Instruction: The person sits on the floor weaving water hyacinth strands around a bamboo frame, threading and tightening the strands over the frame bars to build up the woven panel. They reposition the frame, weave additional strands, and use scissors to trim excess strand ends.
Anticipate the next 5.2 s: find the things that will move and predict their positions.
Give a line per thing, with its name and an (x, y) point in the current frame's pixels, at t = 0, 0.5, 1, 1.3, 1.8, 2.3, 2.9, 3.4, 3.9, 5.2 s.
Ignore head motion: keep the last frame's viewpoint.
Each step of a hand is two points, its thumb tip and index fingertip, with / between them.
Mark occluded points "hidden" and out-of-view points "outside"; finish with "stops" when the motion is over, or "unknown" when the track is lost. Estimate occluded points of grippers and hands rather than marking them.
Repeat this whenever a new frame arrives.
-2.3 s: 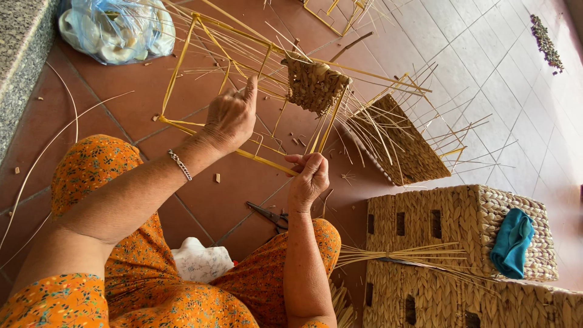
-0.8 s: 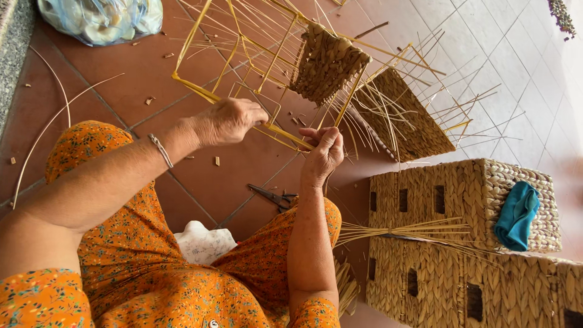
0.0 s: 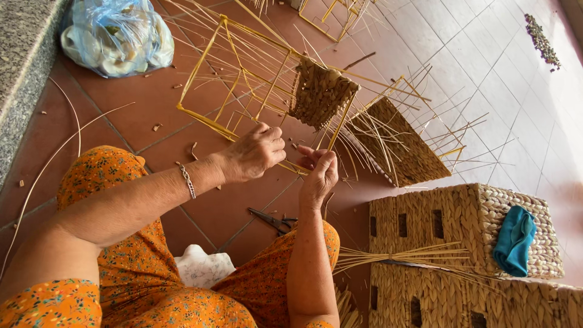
yellow basket frame with partly woven panel: (273, 93) (271, 98) (267, 92) (273, 94) (276, 98) (273, 100) (276, 107) (261, 103) (246, 105) (219, 87)
left hand: (274, 155)/(276, 156) (290, 170)/(299, 166) (309, 179)/(311, 181) (292, 156)/(299, 148) (222, 129)/(227, 125) (233, 145)/(232, 151) (231, 137)/(226, 136) (274, 168)/(278, 151) (276, 151)/(271, 152) (173, 137)/(177, 137)
right hand: (334, 153)/(316, 154) (333, 154)/(314, 153) (334, 152)/(318, 152) (336, 150)/(320, 152) (344, 148)/(329, 153) (344, 148)/(330, 156) (345, 149)/(330, 155) (318, 144)/(303, 145) (321, 146)/(304, 143) (291, 112)/(287, 116)

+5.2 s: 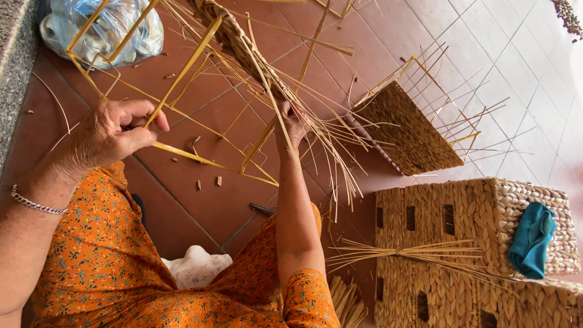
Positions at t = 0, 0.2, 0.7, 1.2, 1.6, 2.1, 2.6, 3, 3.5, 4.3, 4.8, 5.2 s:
yellow basket frame with partly woven panel: (205, 73) (204, 62) (199, 58) (212, 71) (216, 82) (213, 79) (212, 74) (206, 73) (205, 75) (199, 69) (201, 65) (203, 66)
left hand: (154, 132)/(159, 132) (160, 108)/(159, 123) (152, 79)/(153, 103) (154, 72)/(153, 97) (146, 69)/(151, 91) (142, 61)/(144, 86) (147, 69)/(149, 92) (146, 83)/(143, 105) (141, 79)/(136, 105) (153, 54)/(153, 77) (178, 107)/(178, 100) (172, 105)/(180, 95)
right hand: (288, 98)/(283, 103) (286, 91)/(281, 104) (257, 115)/(258, 110) (245, 130)/(246, 129) (239, 134)/(239, 135) (226, 141)/(232, 146) (234, 130)/(239, 122) (281, 92)/(270, 82) (278, 88)/(274, 90) (212, 129)/(212, 120) (205, 118)/(206, 125) (196, 126)/(203, 119)

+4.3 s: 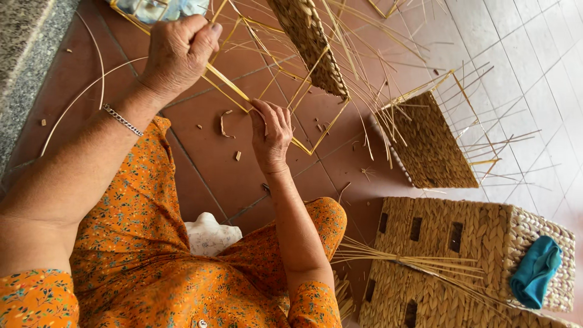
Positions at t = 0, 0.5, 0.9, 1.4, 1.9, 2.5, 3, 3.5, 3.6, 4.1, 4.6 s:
yellow basket frame with partly woven panel: (255, 50) (256, 46) (259, 48) (264, 52) (273, 60) (266, 62) (263, 67) (257, 72) (256, 71) (255, 68) (252, 69)
left hand: (217, 27)/(210, 49) (229, 84)/(229, 77) (224, 80)/(232, 72) (226, 80)/(233, 75) (209, 74)/(219, 71) (183, 47)/(197, 50) (172, 47)/(186, 51) (157, 54)/(172, 57) (155, 53)/(169, 57) (152, 47)/(167, 51) (298, 142)/(297, 143)
right hand: (252, 110)/(255, 103) (247, 98)/(244, 106) (237, 104)/(244, 99) (250, 104)/(243, 97) (277, 135)/(278, 131) (276, 140)/(279, 140) (278, 132)/(271, 129) (299, 142)/(295, 140) (300, 144)/(296, 142) (304, 145)/(301, 142) (312, 138)/(311, 133)

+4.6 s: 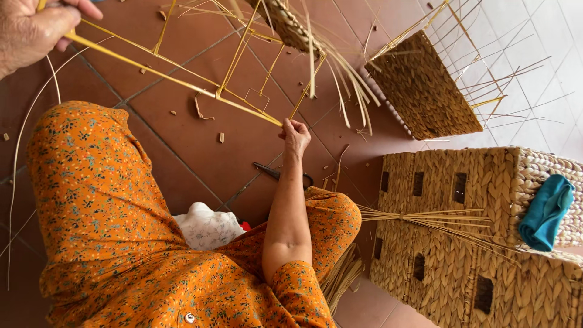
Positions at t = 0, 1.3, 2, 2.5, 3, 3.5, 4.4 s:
yellow basket frame with partly woven panel: (214, 32) outside outside outside outside (248, 25) outside
left hand: (281, 108)/(280, 109) outside outside outside outside (150, 25)/(166, 24) (84, 9)/(100, 20)
right hand: (296, 101)/(294, 96) (394, 70)/(400, 52) outside/(509, 87) outside outside/(284, 8) (180, 56)/outside (362, 45)/(364, 46)

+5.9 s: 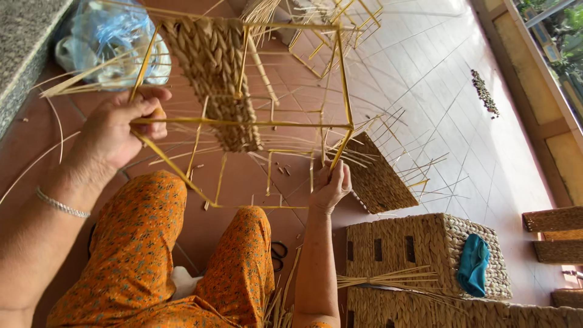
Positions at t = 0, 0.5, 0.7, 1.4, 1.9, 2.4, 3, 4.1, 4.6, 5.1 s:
yellow basket frame with partly woven panel: (244, 105) (223, 93) (206, 82) (237, 72) (259, 77) (237, 103) (232, 127) (229, 155) stops
black-handled metal scissors: (277, 254) (277, 254) (277, 254) (277, 254) (277, 254) (277, 254) (277, 254) (300, 256) (308, 236) (318, 212)
left hand: (151, 96)/(166, 100) (253, 151)/(252, 144) (257, 167)/(254, 161) (242, 185)/(251, 162) (148, 152)/(144, 146) (78, 43)/(109, 52) (171, 105)/(165, 93) (183, 138)/(190, 132) (200, 131)/(212, 136) (224, 177)/(225, 178)
right hand: (341, 164)/(328, 168) (326, 157)/(329, 150) (313, 120)/(293, 112) (307, 119)/(300, 122) (328, 140)/(321, 136) (327, 153)/(318, 146) (296, 156)/(291, 155) (264, 260)/(271, 254) (273, 259)/(281, 252) (312, 234)/(322, 221)

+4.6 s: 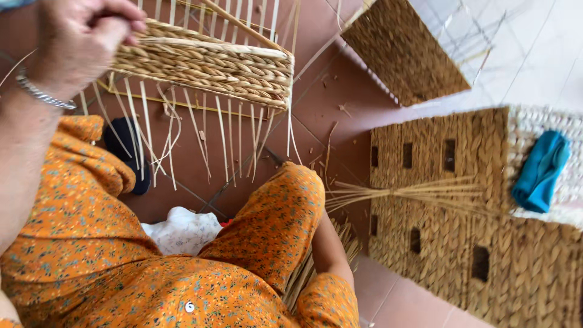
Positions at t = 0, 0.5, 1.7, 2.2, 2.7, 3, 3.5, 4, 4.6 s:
yellow basket frame with partly woven panel: (200, 59) (200, 59) (191, 58) stops
black-handled metal scissors: (312, 159) (325, 129) (273, 76) (271, 69) (268, 69) (270, 70) (278, 94) (268, 98) (276, 81)
left hand: (112, 21)/(135, 25) (193, 91)/(198, 91) (244, 67)/(240, 61) (238, 62)/(238, 58) (242, 59)/(241, 57) (237, 53)/(231, 54) (238, 99)/(234, 90) (239, 85)/(237, 86) (190, 39)/(188, 35)
right hand: (290, 177)/(298, 167) (329, 149)/(343, 128) (283, 123)/(287, 96) (280, 118)/(284, 89) (273, 111)/(274, 81) (276, 116)/(281, 90) (293, 143)/(293, 114) (281, 143)/(279, 111) (287, 134)/(295, 105)

